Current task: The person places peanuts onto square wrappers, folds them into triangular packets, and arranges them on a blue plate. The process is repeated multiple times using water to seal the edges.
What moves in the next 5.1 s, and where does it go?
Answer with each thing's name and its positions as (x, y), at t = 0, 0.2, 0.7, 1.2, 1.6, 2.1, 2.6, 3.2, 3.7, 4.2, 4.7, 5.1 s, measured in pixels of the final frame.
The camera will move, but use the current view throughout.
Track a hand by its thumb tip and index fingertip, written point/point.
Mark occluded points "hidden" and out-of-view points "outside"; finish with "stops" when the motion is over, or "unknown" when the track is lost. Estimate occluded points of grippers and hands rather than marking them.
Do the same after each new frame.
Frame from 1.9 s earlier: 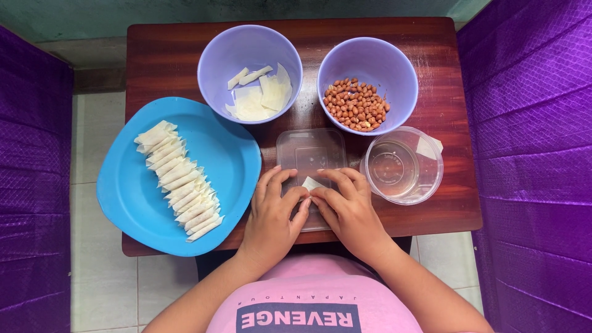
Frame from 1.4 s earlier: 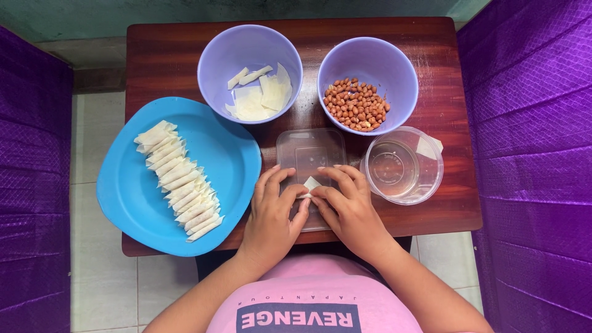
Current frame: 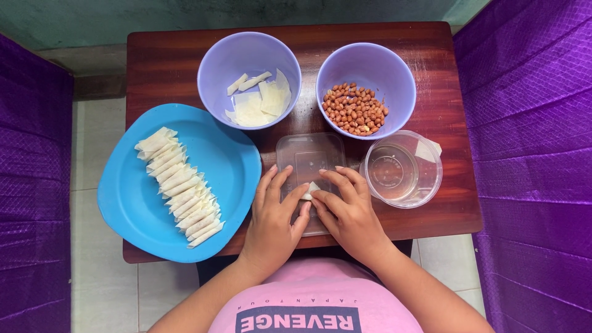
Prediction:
left hand: (305, 203)/(307, 186) (305, 203)/(306, 192) (305, 203)/(305, 190) (307, 206)/(311, 197) stops
right hand: (315, 199)/(313, 195) (314, 198)/(312, 194) (314, 198)/(313, 194) (317, 200)/(315, 192) (368, 206)/(388, 179) (379, 197)/(383, 201) (377, 197)/(385, 196) (336, 208)/(315, 189) (338, 210)/(319, 190) (386, 205)/(388, 200) (384, 203)/(395, 204) (331, 210)/(320, 194)

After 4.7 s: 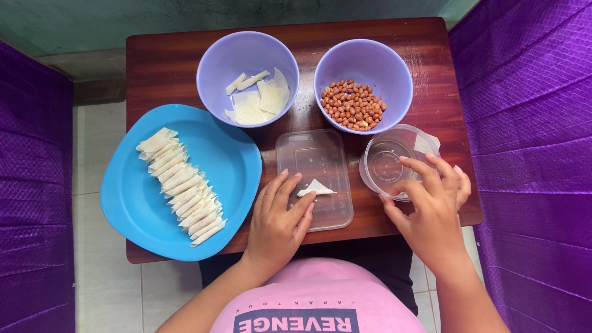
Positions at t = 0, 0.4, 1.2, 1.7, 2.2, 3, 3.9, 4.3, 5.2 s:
white wrapper rolled around peanuts: (316, 189) (311, 189) (308, 190) (313, 191) (315, 193) (313, 194) (310, 193) (310, 191) (318, 212)
left hand: (309, 204)/(313, 194) (310, 204)/(313, 196) (312, 204)/(313, 196) (310, 203)/(309, 192) (311, 203)/(310, 199) (309, 199)/(309, 192) (307, 198)/(305, 190) (308, 199)/(306, 187) (320, 218)/(320, 209)
right hand: (384, 198)/(395, 198) (332, 206)/(320, 190) (318, 199)/(309, 177) (318, 198)/(311, 177) (320, 203)/(320, 195) (319, 200)/(316, 188) (318, 195)/(318, 191) (317, 194)/(316, 189) (326, 208)/(316, 214)

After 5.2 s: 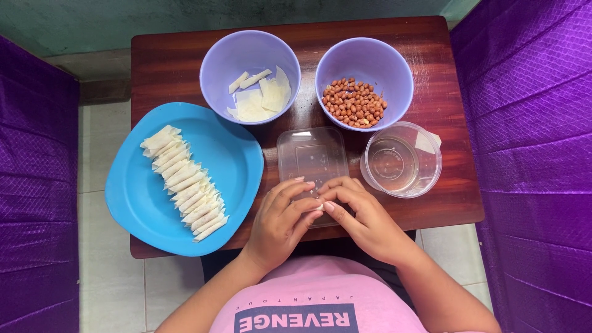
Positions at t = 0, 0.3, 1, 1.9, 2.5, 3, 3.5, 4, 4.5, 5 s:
white wrapper rolled around peanuts: (318, 206) (317, 206) (310, 213) (194, 220) (135, 157) (149, 153) (149, 153) (147, 150) hidden hidden
left hand: (320, 212)/(320, 203) (316, 210)/(313, 203) (321, 220)/(322, 201) (189, 228)/(187, 211) (132, 162)/(130, 153) (144, 158)/(147, 154) (147, 158)/(140, 150) (148, 153)/(145, 151) (227, 114)/(231, 100) (230, 103)/(237, 104)
right hand: (326, 202)/(316, 208) (329, 217)/(328, 191) (325, 219)/(321, 210) (209, 218)/(204, 211) (144, 157)/(139, 151) (154, 150)/(151, 146) (159, 150)/(156, 146) (171, 144)/(163, 139) (263, 109)/(257, 103) (267, 103)/(265, 104)

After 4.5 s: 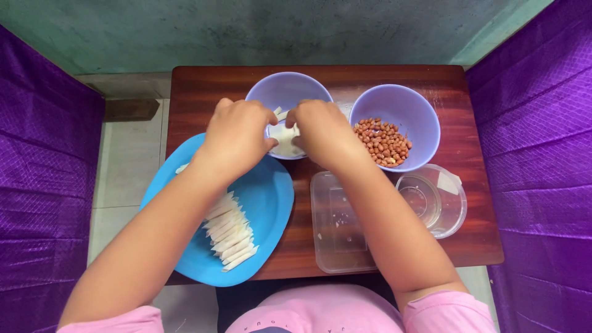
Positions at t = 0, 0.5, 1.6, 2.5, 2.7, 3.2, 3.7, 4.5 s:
white square wrapper: hidden hidden (298, 122) (351, 234) (347, 234) (338, 227) (338, 226) (341, 223)
clear rectangular plastic lid: (345, 221) (345, 221) (345, 221) (345, 221) (345, 221) (335, 211) stops
left hand: (267, 142)/(272, 129) (268, 130)/(273, 131) (291, 118)/(297, 116) (347, 247)/(346, 235) (346, 259)/(342, 220) (331, 245)/(335, 217) (335, 243)/(345, 217) (369, 142)/(367, 135)
right hand: (301, 139)/(296, 132) (303, 132)/(301, 133) (301, 118)/(296, 108) (368, 254)/(367, 233) (373, 256)/(370, 233) (356, 245)/(348, 229) (357, 247)/(353, 230) (420, 138)/(418, 132)

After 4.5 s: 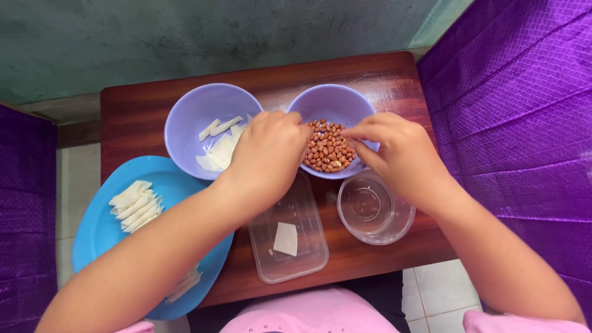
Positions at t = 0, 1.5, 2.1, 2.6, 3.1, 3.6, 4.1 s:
pinch of peanuts: hidden hidden (325, 120) (286, 260) hidden hidden hidden
left hand: (304, 149)/(300, 142) (308, 127)/(307, 128) (318, 124)/(320, 127) (278, 267)/(281, 262) (280, 246)/(281, 229) (282, 242)/(286, 225) (284, 250)/(285, 236)
right hand: (349, 142)/(345, 136) (328, 117)/(330, 122) (340, 123)/(331, 115) (300, 269)/(289, 260) (291, 247)/(285, 241) (293, 243)/(287, 235) (289, 253)/(286, 243)

